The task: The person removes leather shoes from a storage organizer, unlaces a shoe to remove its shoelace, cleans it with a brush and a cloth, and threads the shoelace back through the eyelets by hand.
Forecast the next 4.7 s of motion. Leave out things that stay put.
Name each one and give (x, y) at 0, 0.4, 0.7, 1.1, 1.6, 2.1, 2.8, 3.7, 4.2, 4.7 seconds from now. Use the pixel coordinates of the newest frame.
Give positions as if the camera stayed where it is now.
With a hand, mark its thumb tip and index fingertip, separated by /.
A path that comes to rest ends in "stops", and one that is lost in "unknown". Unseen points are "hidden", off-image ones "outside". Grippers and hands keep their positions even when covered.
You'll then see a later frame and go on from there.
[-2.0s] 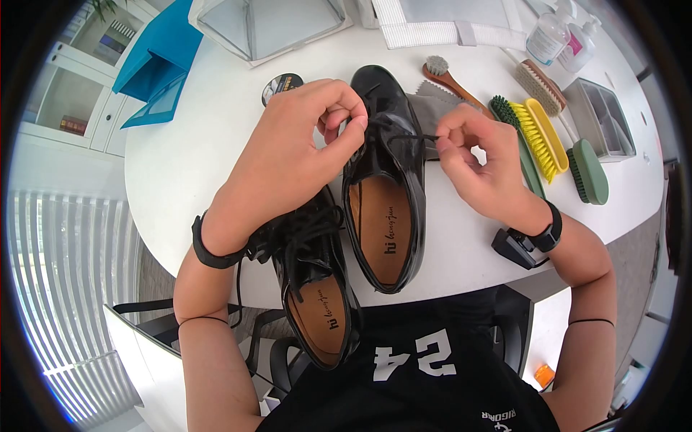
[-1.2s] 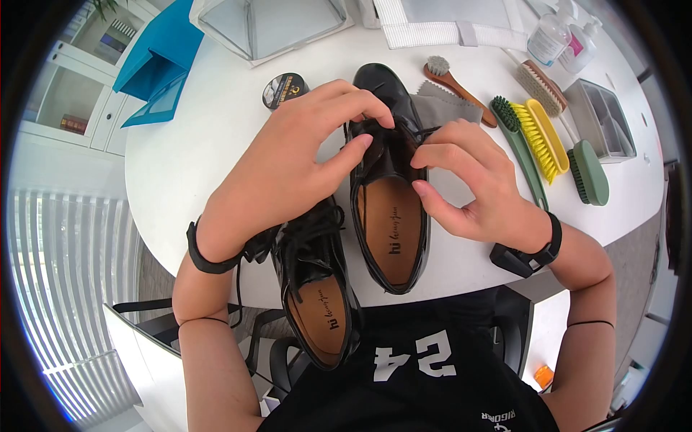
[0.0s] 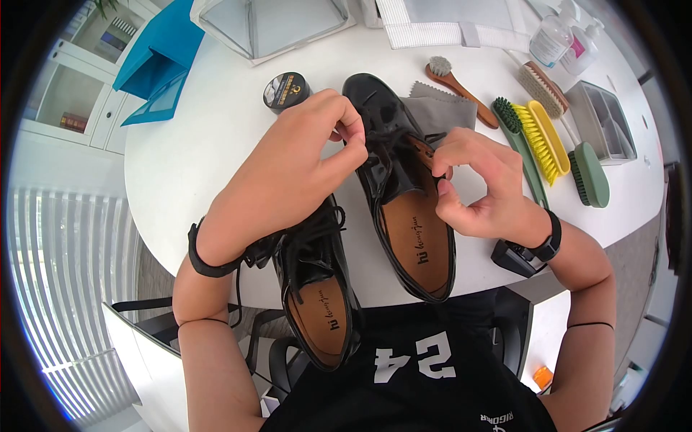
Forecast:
left hand: (356, 138)/(349, 133) (370, 141)/(364, 130) (353, 137)/(344, 131) (367, 142)/(358, 125) (343, 137)/(333, 129) (364, 144)/(358, 130) (355, 141)/(349, 132) (353, 137)/(348, 130) (366, 148)/(362, 137) (368, 148)/(361, 139)

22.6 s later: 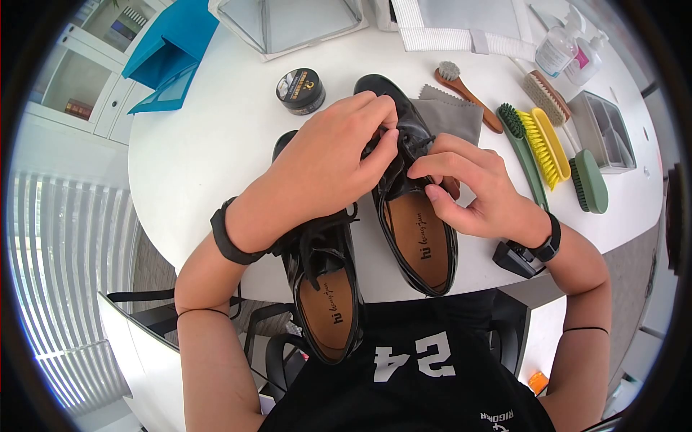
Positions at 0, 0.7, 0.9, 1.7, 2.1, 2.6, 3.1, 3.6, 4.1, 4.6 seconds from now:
black shoelace: (403, 134) (403, 134) (403, 134) (403, 134) (390, 142) stops

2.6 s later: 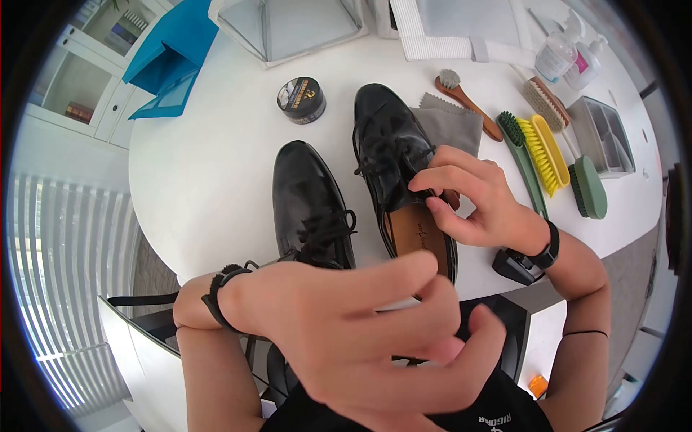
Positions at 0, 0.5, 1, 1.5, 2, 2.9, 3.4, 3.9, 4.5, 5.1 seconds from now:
left hand: (443, 372)/(454, 323) (445, 355)/(453, 326) (440, 422)/(454, 340) (430, 431)/(447, 334) (430, 357)/(439, 354) (374, 182)/(376, 177) (368, 150)/(372, 135) (447, 317)/(375, 314) (336, 418)/(284, 378) (219, 383)/(240, 348)

